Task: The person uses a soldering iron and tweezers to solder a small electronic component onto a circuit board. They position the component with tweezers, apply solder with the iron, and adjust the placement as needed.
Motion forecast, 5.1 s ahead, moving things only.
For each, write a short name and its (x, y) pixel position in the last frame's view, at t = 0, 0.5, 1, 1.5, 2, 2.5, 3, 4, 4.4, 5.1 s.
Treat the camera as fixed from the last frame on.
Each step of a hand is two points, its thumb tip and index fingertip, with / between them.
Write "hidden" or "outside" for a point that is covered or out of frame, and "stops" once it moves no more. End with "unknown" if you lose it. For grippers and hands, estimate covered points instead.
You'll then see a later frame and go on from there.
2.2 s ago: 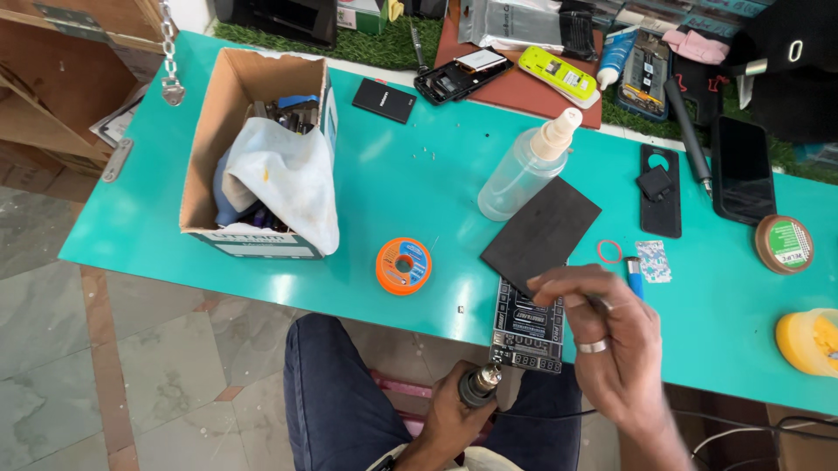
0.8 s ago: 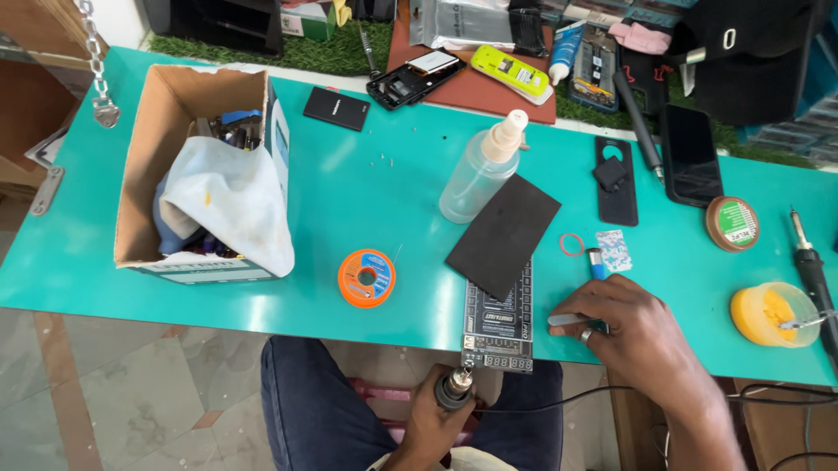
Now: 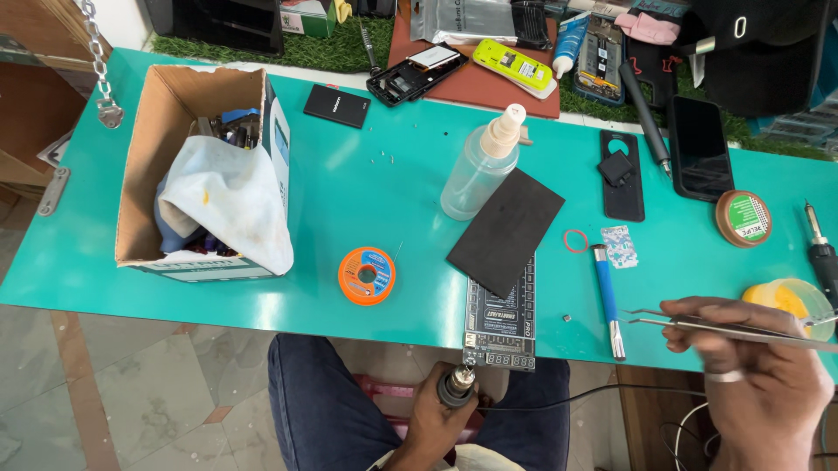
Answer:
metal tweezers: (733, 328) (653, 325) (647, 319) (648, 315) (648, 324) (648, 366) (618, 394) (617, 390) stops
right hand: (701, 332)/(705, 316) (624, 336)/(632, 317) (622, 330)/(628, 312) (622, 328)/(630, 309) (617, 330)/(628, 316) (608, 348)/(630, 342) (584, 359)/(608, 365) (583, 358)/(610, 361) stops

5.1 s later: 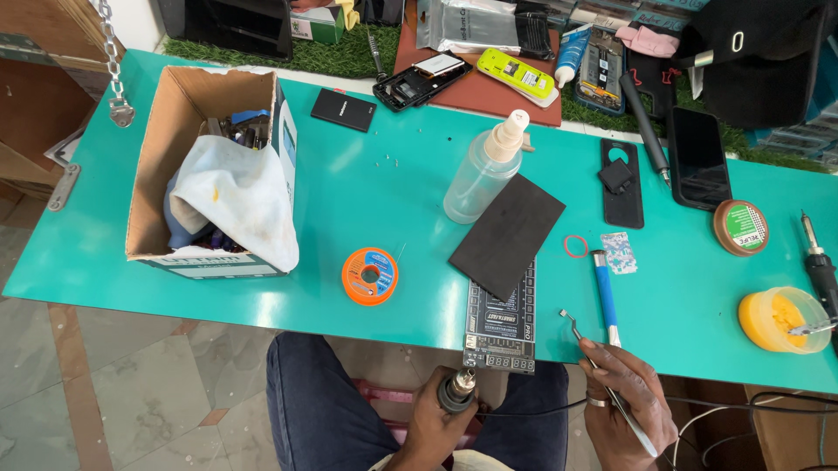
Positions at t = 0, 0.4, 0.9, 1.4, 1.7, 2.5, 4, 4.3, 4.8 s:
metal tweezers: (613, 391) (606, 388) (617, 382) (598, 342) (564, 343) (528, 345) (552, 312) hidden hidden
tiny silver electronic component: (562, 313) (555, 311) (549, 313) (549, 313) (547, 312) hidden (501, 316) stops
right hand: (581, 358)/(605, 364) (575, 357)/(597, 364) (577, 359)/(604, 360) (615, 349)/(599, 316) (585, 349)/(551, 312) (515, 355)/(505, 333) (558, 316)/(547, 295) outside outside

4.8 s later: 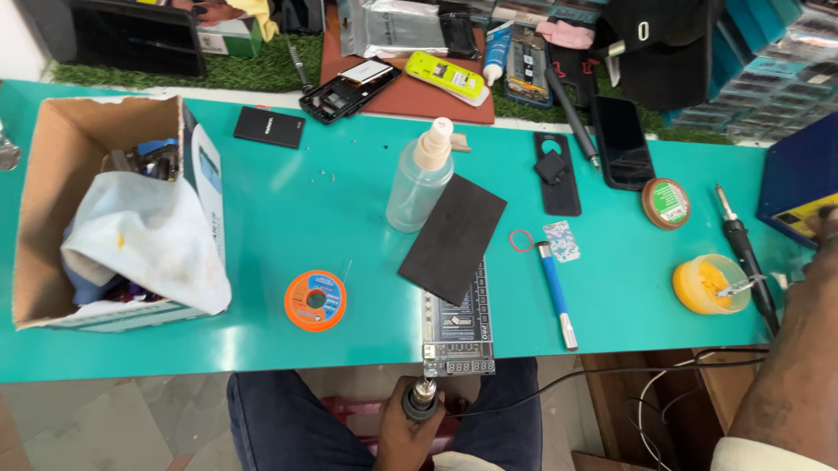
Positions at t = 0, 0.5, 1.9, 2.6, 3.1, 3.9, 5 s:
black hot-air soldering handpiece: (420, 399) (423, 396) (425, 393) (428, 393) (432, 393) (432, 391) (384, 404)
metal tweezers: hidden hidden hidden (486, 333) (535, 330) (540, 341) (471, 352)
tiny silver electronic component: (456, 319) (456, 319) (456, 319) (471, 325) (482, 330) (487, 347) hidden
left hand: (442, 400)/(429, 390) (442, 401)/(432, 387) (443, 401)/(431, 383) (447, 401)/(433, 381) (448, 402)/(434, 380) (450, 401)/(434, 379) (413, 395)/(399, 396)
right hand: (779, 205)/(782, 216) (757, 209)/(761, 212) (736, 266)/(753, 240) (509, 330)/(469, 318) (493, 336)/(484, 320) (492, 354)/(493, 341) (455, 369)/(456, 351)

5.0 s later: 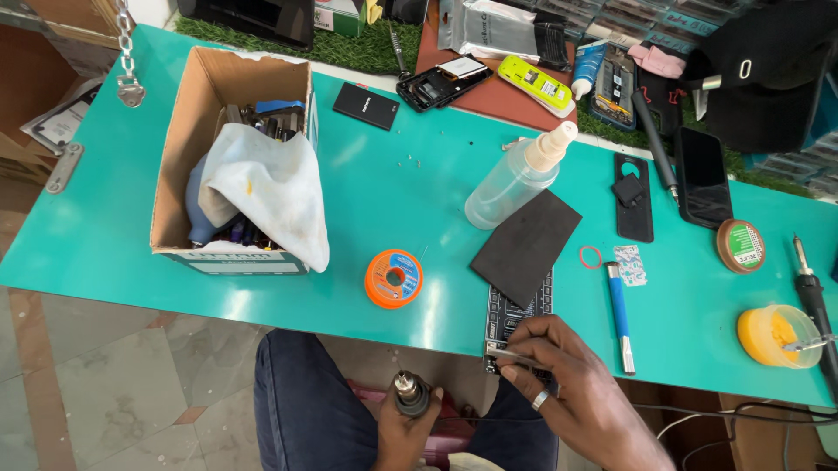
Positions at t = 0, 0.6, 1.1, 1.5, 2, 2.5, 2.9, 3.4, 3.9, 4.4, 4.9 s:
black hot-air soldering handpiece: (411, 395) (415, 396) (416, 396) (417, 395) (416, 395) (417, 396) (416, 395) (419, 395) (420, 395) (428, 401) (434, 404)
metal tweezers: (524, 360) (656, 366) (583, 372) (580, 366) (578, 364) (572, 367) (574, 372) (577, 380) (578, 379) (577, 386) (576, 388)
left hand: (441, 392)/(428, 390) (443, 396)/(428, 398) (444, 396)/(431, 396) (445, 395)/(431, 396) (444, 395)/(432, 398) (445, 396)/(432, 396) (446, 397)/(432, 396) (446, 397)/(433, 396) (446, 397)/(434, 395) (451, 403)/(439, 399) (455, 407)/(442, 397)
right hand: (506, 373)/(508, 356) (630, 365)/(610, 341) (558, 378)/(563, 361) (556, 372)/(560, 356) (553, 372)/(559, 355) (547, 377)/(553, 360) (546, 381)/(555, 361) (546, 387)/(559, 369) (547, 386)/(559, 370) (544, 391)/(557, 374) (542, 391)/(556, 376)

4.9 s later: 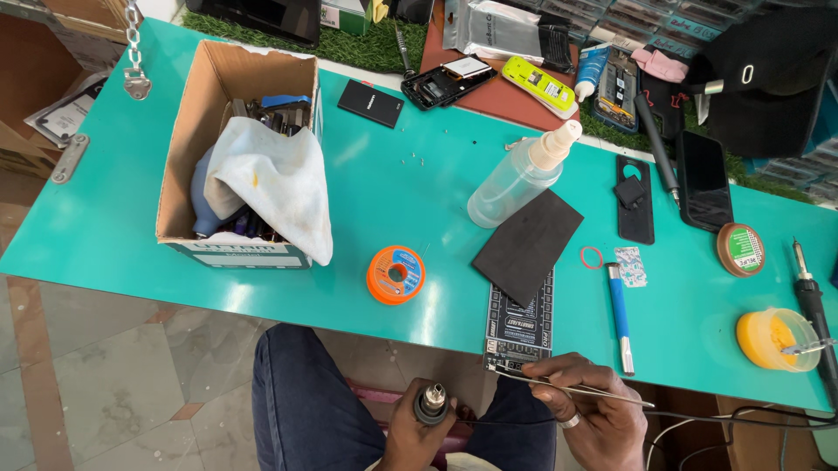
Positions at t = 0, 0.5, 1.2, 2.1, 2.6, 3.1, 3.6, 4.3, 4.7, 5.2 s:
black hot-air soldering handpiece: (432, 403) (434, 403) (460, 399) (463, 393) stops
left hand: (453, 406)/(440, 396) (455, 409)/(444, 396) (472, 412)/(461, 385) (477, 408)/(466, 381) stops

